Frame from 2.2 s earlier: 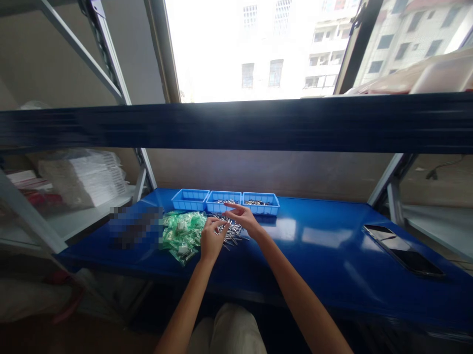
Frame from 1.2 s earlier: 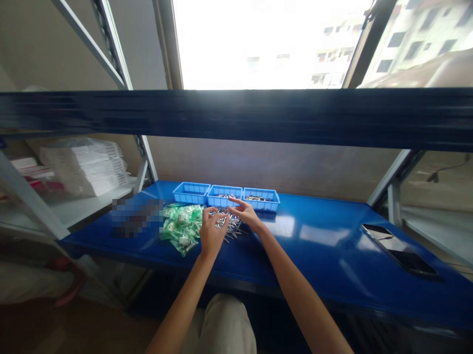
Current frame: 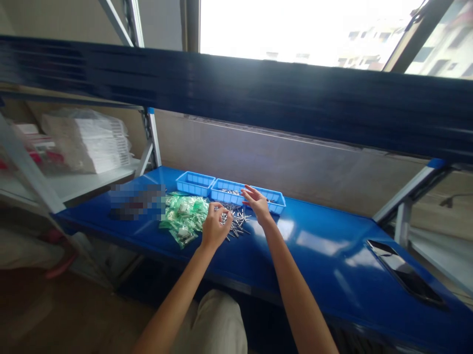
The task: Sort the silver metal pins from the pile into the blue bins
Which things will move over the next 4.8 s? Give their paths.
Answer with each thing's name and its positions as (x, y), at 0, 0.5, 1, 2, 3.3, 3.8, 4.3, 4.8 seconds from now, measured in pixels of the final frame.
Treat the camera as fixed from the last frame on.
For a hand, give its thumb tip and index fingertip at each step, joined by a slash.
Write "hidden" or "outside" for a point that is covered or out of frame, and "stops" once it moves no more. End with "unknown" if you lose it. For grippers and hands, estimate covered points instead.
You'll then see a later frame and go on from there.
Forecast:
right hand: (243, 192)/(243, 187) (234, 220)/(238, 211) (235, 211)/(236, 212) (236, 200)/(235, 202) (235, 202)/(230, 206) (238, 199)/(235, 203) (243, 191)/(240, 192) (237, 199)/(235, 197)

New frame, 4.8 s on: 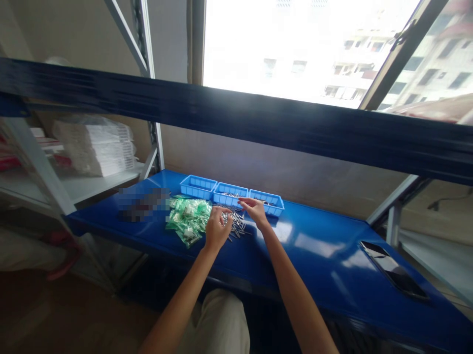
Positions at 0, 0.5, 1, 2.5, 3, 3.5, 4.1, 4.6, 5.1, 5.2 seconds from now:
left hand: (229, 215)/(231, 212) (224, 214)/(227, 212) (233, 220)/(235, 225) (230, 214)/(232, 215) (230, 215)/(234, 219) (230, 215)/(235, 219) (229, 214)/(233, 214) (225, 209)/(225, 208) (225, 209)/(225, 216) (222, 208)/(223, 215)
right hand: (239, 202)/(237, 199) (230, 226)/(231, 216) (234, 215)/(235, 215) (239, 215)/(240, 214) (240, 214)/(241, 215) (241, 209)/(240, 211) (237, 204)/(235, 202) (231, 211)/(226, 211) (235, 204)/(230, 208) (233, 206)/(229, 210)

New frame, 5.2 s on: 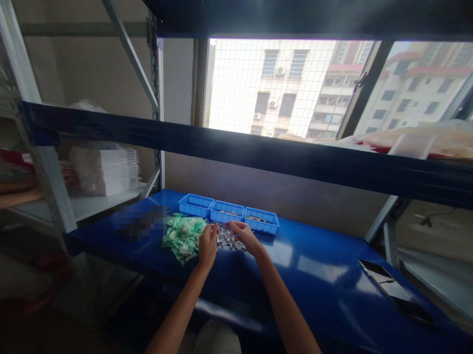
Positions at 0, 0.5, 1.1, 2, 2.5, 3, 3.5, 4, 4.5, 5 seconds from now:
left hand: (217, 225)/(219, 232) (225, 228)/(223, 232) (225, 231)/(227, 228) (227, 233)/(230, 241) (228, 232)/(230, 242) (233, 239)/(232, 247) (235, 246)/(236, 249) (236, 249)/(238, 250) (238, 253)/(241, 253) (236, 244)/(241, 241)
right hand: (229, 223)/(225, 227) (230, 223)/(228, 227) (236, 218)/(236, 222) (249, 229)/(247, 229) (251, 236)/(244, 231) (250, 236)/(245, 232) (245, 232)/(243, 228) (249, 232)/(247, 228) (244, 242)/(241, 236) (248, 233)/(248, 233)

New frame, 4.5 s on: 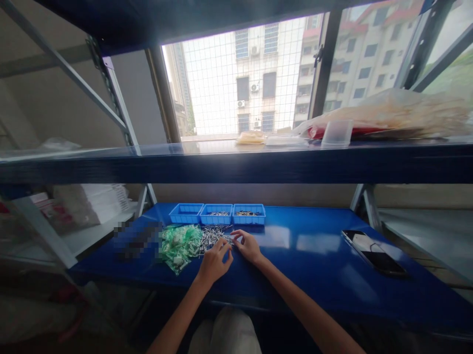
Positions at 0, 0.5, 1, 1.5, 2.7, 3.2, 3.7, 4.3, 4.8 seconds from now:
left hand: (228, 251)/(231, 250) (225, 243)/(230, 239) (226, 228)/(229, 223) (230, 230)/(234, 226) (228, 233)/(225, 222) (231, 233)/(229, 224) (230, 235)/(231, 235) (226, 232)/(228, 228) (230, 236)/(233, 232)
right hand: (233, 239)/(231, 234) (235, 231)/(236, 230) (236, 224)/(237, 222) (235, 226)/(240, 223) (236, 223)/(240, 217) (238, 223)/(241, 214) (233, 229)/(235, 218) (232, 227)/(233, 220) (229, 229)/(229, 221)

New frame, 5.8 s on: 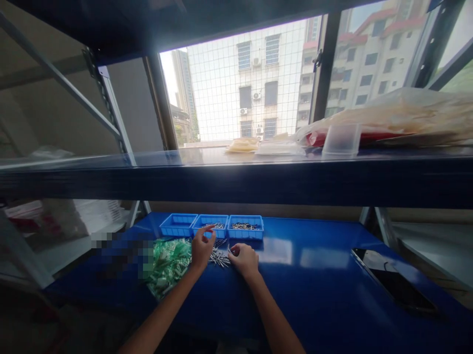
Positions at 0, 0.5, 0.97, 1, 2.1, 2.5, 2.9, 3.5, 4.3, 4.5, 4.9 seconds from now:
silver metal pin: hidden hidden hidden hidden (228, 257) (225, 256) (220, 253) (221, 251) (222, 252) (221, 257) (208, 234)
left hand: (214, 233)/(214, 227) (222, 266)/(228, 261) (225, 268)/(229, 264) (225, 268)/(229, 265) (222, 262)/(227, 258) (217, 255)/(223, 253) (213, 253)/(220, 251) (215, 257)/(224, 249) (222, 258)/(225, 257) (222, 260)/(225, 259) (211, 232)/(214, 230)
right hand: (230, 253)/(231, 252) (235, 252)/(234, 250) (234, 254)/(234, 253) (233, 254)/(233, 253) (230, 260)/(230, 252) (225, 259)/(229, 262) (223, 258)/(226, 257) (225, 254)/(225, 259) (230, 249)/(230, 254) (230, 253)/(228, 259) (220, 267)/(222, 260)

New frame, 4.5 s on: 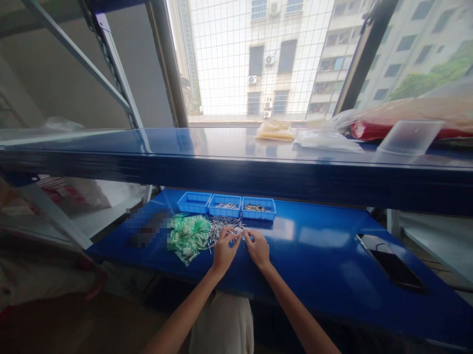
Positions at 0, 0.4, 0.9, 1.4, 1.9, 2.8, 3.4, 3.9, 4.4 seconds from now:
silver metal pin: (238, 234) (226, 213) hidden hidden hidden hidden hidden hidden hidden
left hand: (239, 236)/(242, 236) (228, 212)/(231, 210) (226, 223)/(233, 211) (233, 244)/(242, 242) (232, 243)/(240, 240) (236, 248)/(237, 245) (238, 249)/(239, 244) (240, 251)/(241, 249) (240, 252)/(240, 251)
right hand: (245, 230)/(243, 235) (236, 241)/(237, 236) (237, 240)/(238, 229) (243, 240)/(239, 233) (248, 236)/(245, 230) (243, 249)/(241, 242) (245, 248)/(241, 245) (245, 248)/(244, 247) (246, 247)/(244, 242)

